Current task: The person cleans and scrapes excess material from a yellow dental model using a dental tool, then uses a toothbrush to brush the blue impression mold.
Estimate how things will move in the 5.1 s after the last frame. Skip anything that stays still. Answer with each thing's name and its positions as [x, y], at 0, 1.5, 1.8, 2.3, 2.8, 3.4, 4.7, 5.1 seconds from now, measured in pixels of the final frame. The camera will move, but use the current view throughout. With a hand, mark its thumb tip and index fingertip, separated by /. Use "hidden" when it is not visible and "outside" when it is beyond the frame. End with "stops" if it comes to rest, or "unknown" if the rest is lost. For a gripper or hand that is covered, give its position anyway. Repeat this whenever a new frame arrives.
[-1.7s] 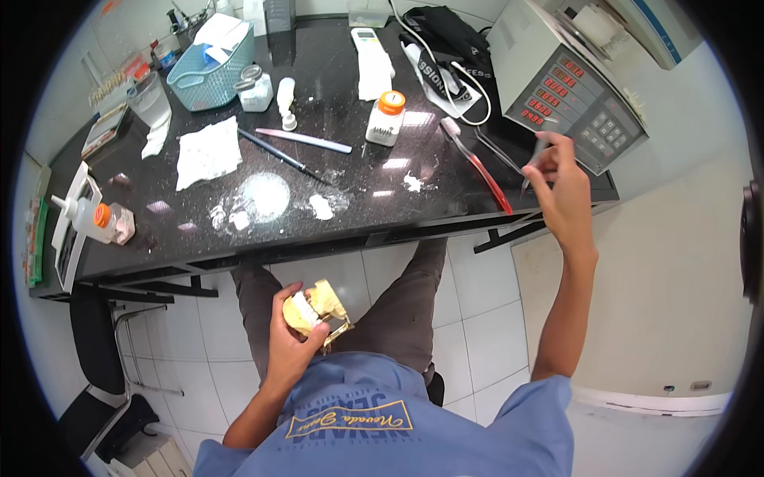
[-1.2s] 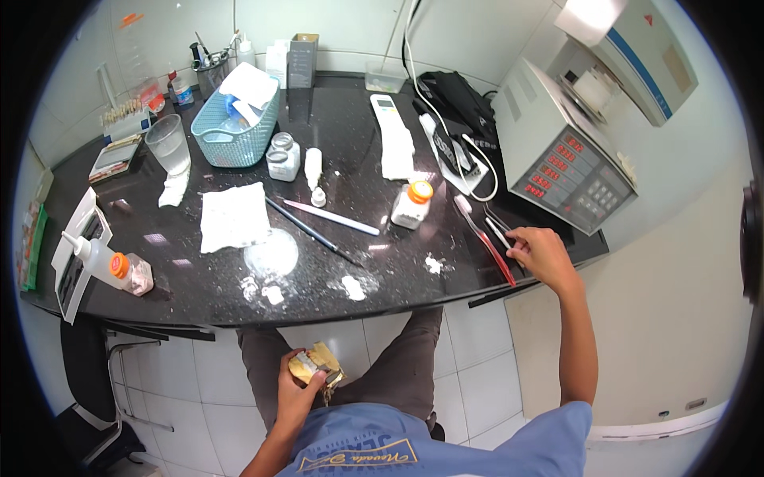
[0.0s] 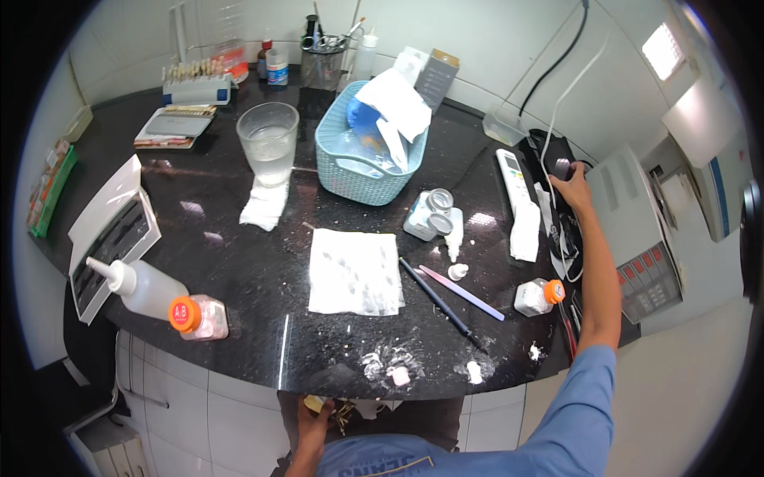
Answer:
right hand: [549, 177]/[573, 166] [550, 174]/[579, 162] [550, 175]/[578, 162] [549, 177]/[576, 161] [549, 178]/[576, 161] [549, 178]/[576, 162] [537, 181]/[556, 171] [551, 173]/[565, 168]

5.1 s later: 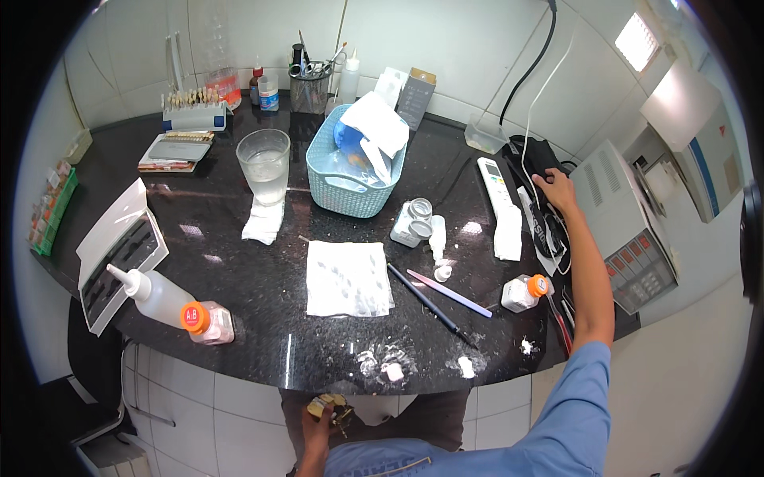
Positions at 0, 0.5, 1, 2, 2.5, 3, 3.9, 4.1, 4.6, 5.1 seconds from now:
yellow dental model on articulator: [327, 409] [330, 404] [379, 420] [454, 429] [455, 432] [449, 434] [454, 438] [455, 437] [452, 439] [413, 444]
metal scalpel: hidden [572, 323] [572, 323] [519, 460] [509, 465] [506, 467] [514, 473] [519, 464] [500, 460] [622, 366]
left hand: [329, 404]/[321, 401] [332, 402]/[323, 395] [384, 424]/[370, 404] [471, 454]/[442, 401] [471, 459]/[445, 405] [464, 459]/[437, 412] [462, 456]/[456, 427] [464, 454]/[457, 429] [451, 448]/[456, 433] [420, 464]/[411, 428]
right hand: [534, 177]/[549, 170] [597, 201]/[595, 194] [588, 316]/[590, 309] [492, 455]/[509, 443] [485, 458]/[502, 445] [481, 456]/[497, 446] [488, 459]/[501, 452] [483, 463]/[495, 446] [468, 442]/[477, 441] [611, 337]/[613, 326]

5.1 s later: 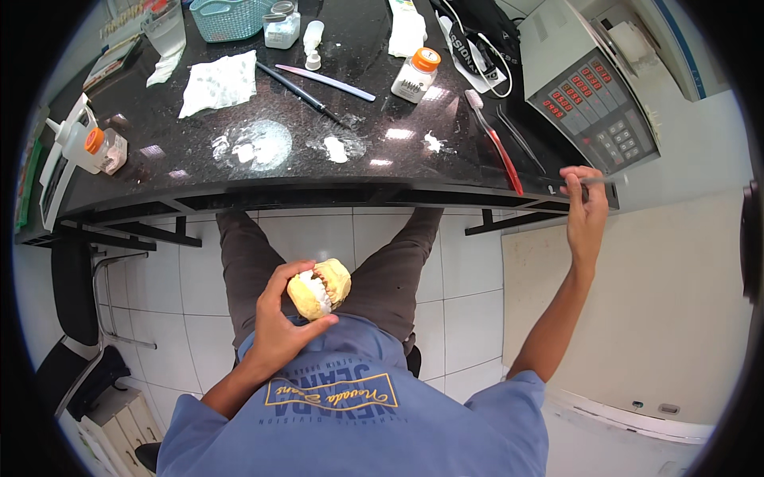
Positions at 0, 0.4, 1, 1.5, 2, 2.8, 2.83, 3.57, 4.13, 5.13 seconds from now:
yellow dental model on articulator: [319, 289] [299, 267] [295, 245] [311, 254] [293, 255] [290, 248] [276, 248] [289, 252] [290, 258] [303, 268]
metal scalpel: [585, 184] [515, 140] [520, 151] stops
red toothbrush: [495, 141] [495, 141] [519, 126] [331, 266] [341, 288] [334, 282] [336, 284] [332, 269] [332, 268] [513, 148]
left hand: [332, 320]/[312, 264] [321, 295]/[290, 242] [314, 282]/[275, 219] [324, 272]/[298, 237] [304, 264]/[278, 239] [294, 253]/[272, 236] [288, 251]/[266, 236] [294, 257]/[273, 238] [293, 262]/[273, 243] [307, 269]/[297, 248]
right hand: [572, 171]/[573, 159] [530, 167]/[530, 151] [532, 150]/[531, 133] [360, 279]/[348, 265] [358, 298]/[352, 293] [348, 294]/[341, 286] [354, 292]/[347, 285] [347, 288]/[339, 276] [345, 287]/[340, 280] [520, 183]/[526, 158]

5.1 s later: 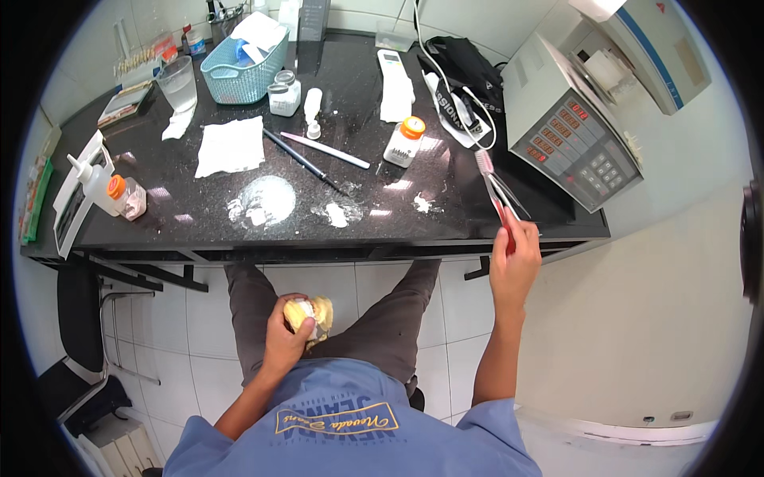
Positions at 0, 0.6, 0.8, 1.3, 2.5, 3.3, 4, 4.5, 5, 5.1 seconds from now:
yellow dental model on articulator: [308, 317] [332, 332] [355, 330] [455, 306] [474, 126] [468, 130] stops
red toothbrush: [497, 200] [473, 198] stops
small dropper bottle with green label: [313, 105] [313, 105] [313, 105] [313, 105] [313, 105] [313, 105] [291, 289] [316, 277] stops
small white bottle cap: [313, 131] [313, 131] [313, 131] [313, 131] [313, 131] [313, 194] [320, 305] [356, 250] [343, 269] [349, 267]
left hand: [311, 318]/[302, 299] [343, 351]/[329, 307] [359, 350]/[357, 297] [327, 331]/[321, 305] [270, 318]/[255, 303] [269, 316]/[255, 300] [304, 319]/[292, 252] [337, 284]/[325, 254] [336, 282]/[335, 260] [345, 289]/[338, 258]
right hand: [505, 232]/[509, 208] [352, 339]/[363, 297] [346, 349]/[357, 311] [463, 316]/[457, 272] [485, 111]/[480, 124] [309, 129]/[317, 126] [334, 299]/[320, 288] [359, 255]/[360, 210] [349, 280]/[346, 236] [349, 278]/[351, 232]

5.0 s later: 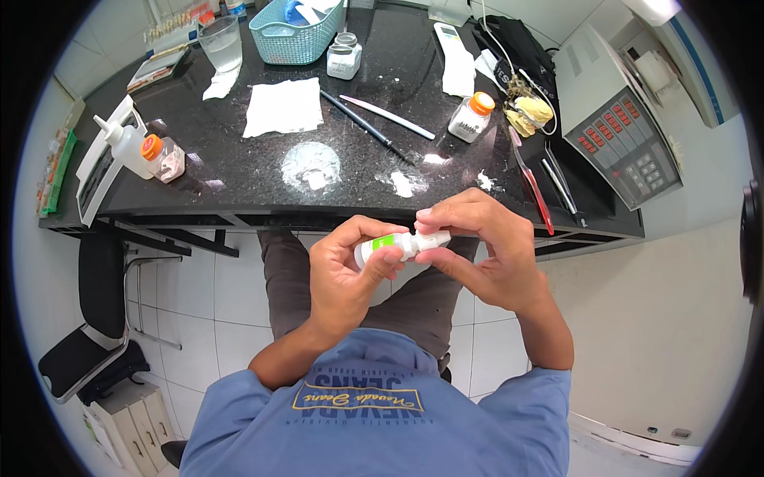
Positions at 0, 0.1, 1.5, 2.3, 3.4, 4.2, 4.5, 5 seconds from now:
small dropper bottle with green label: [384, 249] [388, 250] [386, 298] [374, 284] [418, 56] stops
small white bottle cap: [432, 240] [436, 239] [411, 294] [400, 286] [424, 41] stops
blue dental mold: [294, 14] [294, 14] [294, 14] [294, 14] [294, 14] outside outside outside
left hand: [404, 253]/[400, 230] [411, 261]/[404, 228] [388, 288]/[393, 291] [378, 291]/[383, 263] [265, 259]/[255, 249] [263, 270]/[252, 258] [259, 263]/[238, 254] [268, 260]/[240, 241]
right hand: [420, 252]/[424, 206] [418, 250]/[426, 202] [398, 291]/[415, 294] [374, 303]/[392, 278] outside outside outside outside

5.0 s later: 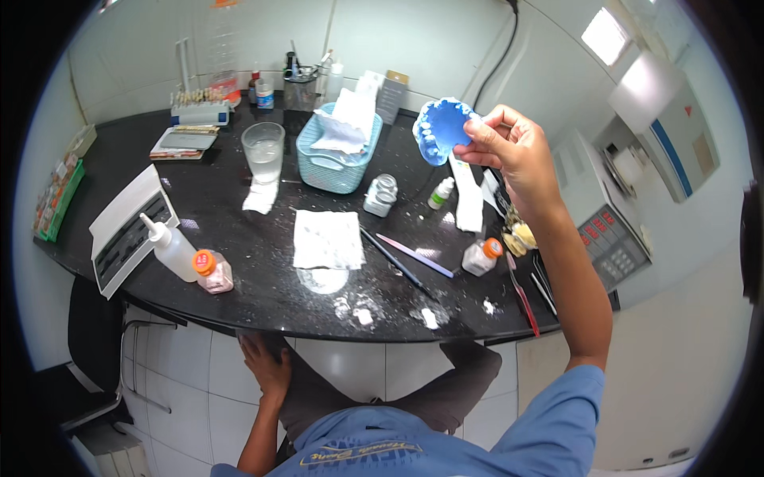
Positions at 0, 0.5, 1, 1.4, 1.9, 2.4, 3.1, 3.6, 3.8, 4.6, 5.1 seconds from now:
metal scalpel: [543, 292] [543, 292] [543, 292] [543, 292] [543, 292] [543, 292] [551, 288] [551, 230] [452, 131] [349, 131] [346, 149]
blue dental mold: [444, 129] [504, 273] [470, 328] [468, 335] [463, 351] [439, 371] [425, 367] [374, 390] [362, 384] hidden hidden
crumpled white paper slip: [346, 123] [346, 123] [346, 123] [346, 123] [346, 123] [346, 123] [346, 123] [346, 123] [346, 123] [342, 107] [343, 118]
left hand: [281, 352]/[254, 332] [418, 381]/[431, 370] [461, 345]/[459, 310] [465, 342]/[471, 312] [461, 359]/[461, 337] [429, 367]/[439, 355] [415, 368]/[424, 340] [366, 380]/[382, 373] [354, 375]/[365, 368] [340, 383]/[336, 374] [336, 378]/[334, 369]
right hand: [469, 122]/[476, 132] [521, 268]/[525, 269] [480, 330]/[485, 324] [474, 339]/[477, 332] [473, 358]/[476, 351] [554, 303]/[554, 301] [556, 297]/[559, 292] [542, 228]/[544, 224] [457, 143]/[442, 128] [359, 129]/[357, 119] [351, 155]/[357, 140]

